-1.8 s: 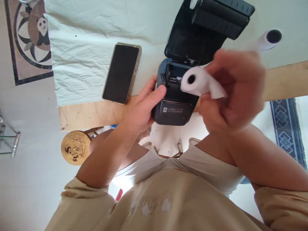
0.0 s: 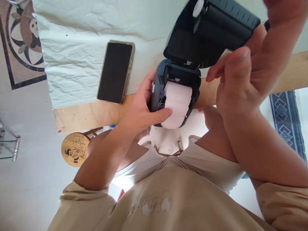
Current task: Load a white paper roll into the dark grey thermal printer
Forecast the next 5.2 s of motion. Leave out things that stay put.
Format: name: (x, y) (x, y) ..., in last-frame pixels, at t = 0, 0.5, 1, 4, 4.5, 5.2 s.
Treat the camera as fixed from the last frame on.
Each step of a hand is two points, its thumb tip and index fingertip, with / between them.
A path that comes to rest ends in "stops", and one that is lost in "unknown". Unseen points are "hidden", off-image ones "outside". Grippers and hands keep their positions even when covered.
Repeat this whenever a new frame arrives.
dark grey thermal printer: (176, 89) (175, 89) (174, 88) (170, 84) stops
white paper roll with narrow core: (179, 96) (172, 110) (172, 113) (240, 53) (220, 50) (209, 59)
white paper roll with wide core: (258, 32) (258, 32) (258, 32) (258, 32) (258, 32) (253, 39)
left hand: (175, 108)/(167, 74) (174, 106)/(164, 75) (157, 86)/(164, 71) (145, 72)/(166, 73) (146, 74)/(164, 79) (147, 74)/(166, 78)
right hand: (231, 62)/(251, 0) (187, 100)/(189, 79) (181, 102)/(181, 59) (211, 54)/(214, 37) (202, 72)/(220, 37) (237, 56)/(256, 20)

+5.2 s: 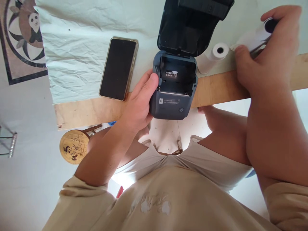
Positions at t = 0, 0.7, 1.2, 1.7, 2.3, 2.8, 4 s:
white paper roll with wide core: (256, 39) (284, 42) (190, 67) (177, 81) (176, 86) (180, 88) (176, 110)
left hand: (151, 70)/(169, 75) (158, 67)/(173, 76) (163, 72)/(171, 73) (162, 72)/(168, 74) (175, 96)/(168, 74) (178, 98)/(168, 76) (168, 79)/(168, 74)
right hand: (238, 56)/(258, 20) (253, 58)/(265, 26) (194, 75)/(197, 72) (190, 90)/(191, 91) (190, 94)/(190, 92) unknown

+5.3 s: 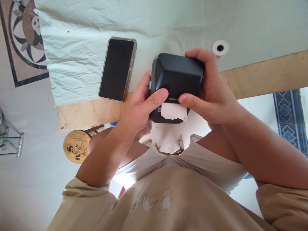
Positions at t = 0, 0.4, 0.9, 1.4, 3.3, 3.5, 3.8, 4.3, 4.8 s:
white paper roll with narrow core: (218, 50) (218, 50) (218, 50) (218, 50) (218, 50) (218, 50) (218, 50) (222, 48) (229, 59)
white paper roll with wide core: (174, 111) (174, 111) (174, 108) (172, 109) (273, 20) (277, 15) (257, 25) stops
left hand: (165, 78)/(168, 72) (167, 77)/(166, 74) (152, 71)/(167, 75) (144, 68)/(164, 80) (165, 79)/(169, 77) (164, 78)/(170, 78) (166, 79)/(169, 72) (165, 78)/(170, 76) (164, 77)/(170, 76)
right hand: (179, 102)/(184, 58) (179, 103)/(183, 59) (179, 97)/(184, 55) (177, 109)/(182, 54) (272, 23)/(270, 3) (247, 34)/(261, 10) (246, 46)/outside (213, 68)/(226, 24) (222, 69)/(224, 30)

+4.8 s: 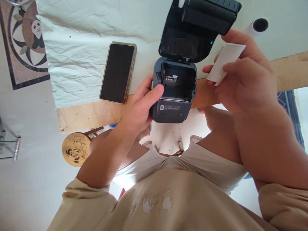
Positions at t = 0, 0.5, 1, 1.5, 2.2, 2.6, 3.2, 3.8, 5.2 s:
white paper roll with narrow core: (224, 64) (195, 75) (178, 85) (175, 91) (176, 93) (178, 94) (174, 108) (173, 115) (174, 110)
left hand: (164, 81)/(169, 79) (164, 81)/(169, 78) (165, 82)/(169, 78) (177, 96)/(169, 81) (174, 104)/(167, 76) (171, 112)/(167, 73) (172, 106)/(162, 74) (173, 95)/(168, 78) (146, 74)/(168, 81)
right hand: (218, 72)/(219, 37) (188, 85)/(190, 56) (192, 86)/(190, 88) (172, 117)/(178, 114) (182, 100)/(181, 100) (212, 69)/(232, 23) (189, 96)/(190, 90) (182, 103)/(184, 59) (182, 96)/(188, 54)

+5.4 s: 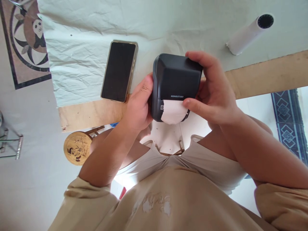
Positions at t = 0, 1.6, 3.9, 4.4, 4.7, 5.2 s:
white paper roll with narrow core: (174, 111) (243, 48) (230, 46) stops
white paper roll with wide core: (250, 35) hidden (194, 80) (180, 89) (177, 90) (179, 93)
left hand: (147, 74)/(161, 88) (167, 79)/(173, 81) (166, 76)/(174, 80) (164, 80)/(172, 79) (174, 99)/(169, 75) (176, 104)/(168, 70)
right hand: (181, 104)/(185, 58) (249, 36)/(229, 46) (194, 91)/(185, 72) (189, 94)/(190, 97) (177, 113)/(182, 110) unknown

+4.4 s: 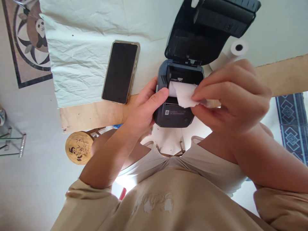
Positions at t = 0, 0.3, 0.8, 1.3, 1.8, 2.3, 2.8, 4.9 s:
white paper roll with wide core: (183, 92) (180, 93) (183, 96) (181, 112) (180, 117) (180, 117) (179, 116) (182, 92)
left hand: (167, 83)/(175, 81) (178, 102)/(172, 77) (179, 108)/(171, 72) (180, 106)/(169, 72) (183, 103)/(171, 73) (179, 102)/(170, 75) (176, 100)/(171, 74) (163, 76)/(176, 78)
right hand: (193, 98)/(194, 100) (180, 117)/(186, 114) unknown

